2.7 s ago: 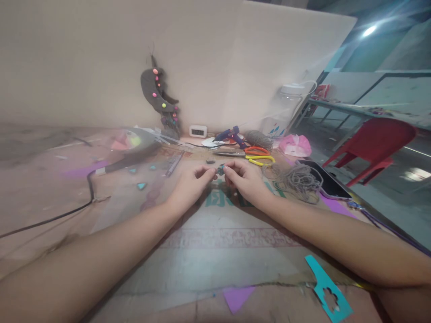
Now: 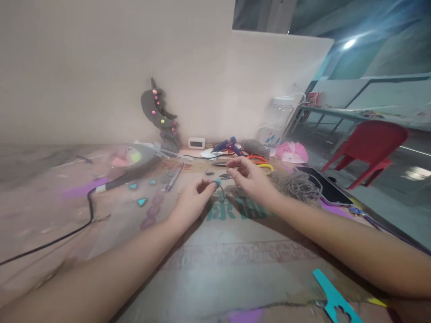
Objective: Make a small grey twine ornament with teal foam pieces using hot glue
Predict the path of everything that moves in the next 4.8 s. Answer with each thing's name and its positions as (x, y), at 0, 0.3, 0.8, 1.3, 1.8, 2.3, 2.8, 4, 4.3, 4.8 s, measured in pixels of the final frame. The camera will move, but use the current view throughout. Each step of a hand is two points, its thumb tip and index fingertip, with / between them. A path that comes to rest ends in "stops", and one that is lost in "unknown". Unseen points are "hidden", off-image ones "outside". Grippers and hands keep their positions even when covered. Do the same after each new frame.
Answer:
blue hot glue gun: (228, 144) (228, 144) (226, 144) (240, 142) (254, 179) (250, 184) stops
right hand: (227, 169)/(227, 167) (245, 152)/(245, 153) (226, 154)/(229, 151) (232, 154)/(232, 156) (243, 188)/(242, 186) (240, 191)/(244, 188) (239, 194)/(247, 193) stops

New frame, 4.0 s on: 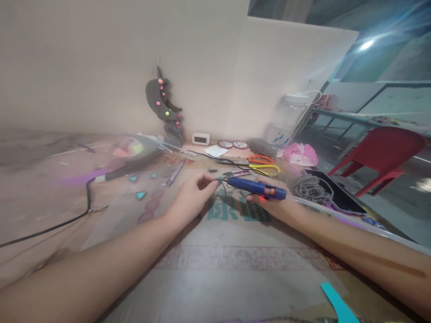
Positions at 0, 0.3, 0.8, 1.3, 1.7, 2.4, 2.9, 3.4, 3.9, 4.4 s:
blue hot glue gun: (257, 188) (256, 188) (258, 187) (257, 186) (257, 186) (257, 188) (262, 171) (245, 140) (231, 137) (232, 142)
right hand: (245, 195)/(256, 195) (244, 194)/(254, 194) (245, 192)/(254, 193) (246, 191)/(249, 190) (245, 191)/(251, 192) (244, 193)/(254, 194) (253, 175)/(256, 185) (241, 153)/(245, 153) (231, 145)/(233, 145) (237, 156)/(240, 152)

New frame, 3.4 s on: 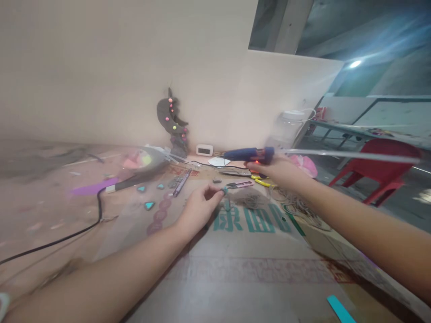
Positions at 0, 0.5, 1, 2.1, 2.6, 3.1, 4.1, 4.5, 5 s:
small teal foam piece with grey twine: (224, 190) (225, 191) (224, 190) (227, 191) (229, 194) stops
blue hot glue gun: (249, 155) (234, 150) (235, 155) stops
left hand: (224, 192)/(221, 195) (223, 193)/(222, 196) (223, 192)/(221, 195) (226, 193)/(224, 196) (228, 194)/(226, 198) (232, 196)/(229, 200) (230, 195)/(231, 200) (230, 194)/(228, 201) (231, 197)/(229, 198)
right hand: (245, 166)/(248, 165) (233, 157)/(235, 157) (239, 167)/(242, 163) (234, 194)/(232, 191) (235, 193)/(233, 197) (234, 192)/(232, 197) (232, 194)/(231, 200) (233, 196)/(230, 195) (228, 197)/(232, 197)

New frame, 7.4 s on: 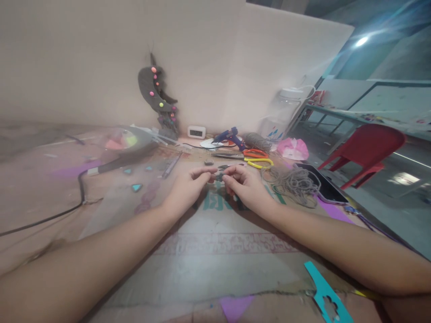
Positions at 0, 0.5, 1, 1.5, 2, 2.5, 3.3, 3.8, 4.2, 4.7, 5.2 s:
left hand: (214, 174)/(218, 170) (212, 175)/(218, 173) (221, 177)/(220, 179) (222, 179)/(220, 179) (220, 176)/(220, 180) (221, 176)/(221, 181) (215, 175)/(219, 175) (214, 175)/(218, 176) (213, 178)/(218, 177) (221, 174)/(221, 180) (220, 174)/(218, 181)

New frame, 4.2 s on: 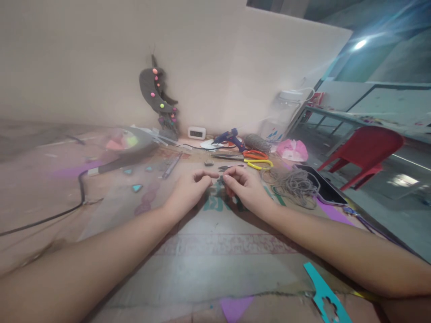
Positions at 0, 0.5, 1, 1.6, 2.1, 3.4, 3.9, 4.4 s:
left hand: (213, 179)/(218, 178) (221, 175)/(221, 181) (220, 175)/(219, 182) (211, 166)/(207, 177) (218, 176)/(217, 176) (216, 174)/(217, 173) (213, 177)/(216, 176) (217, 172)/(215, 180)

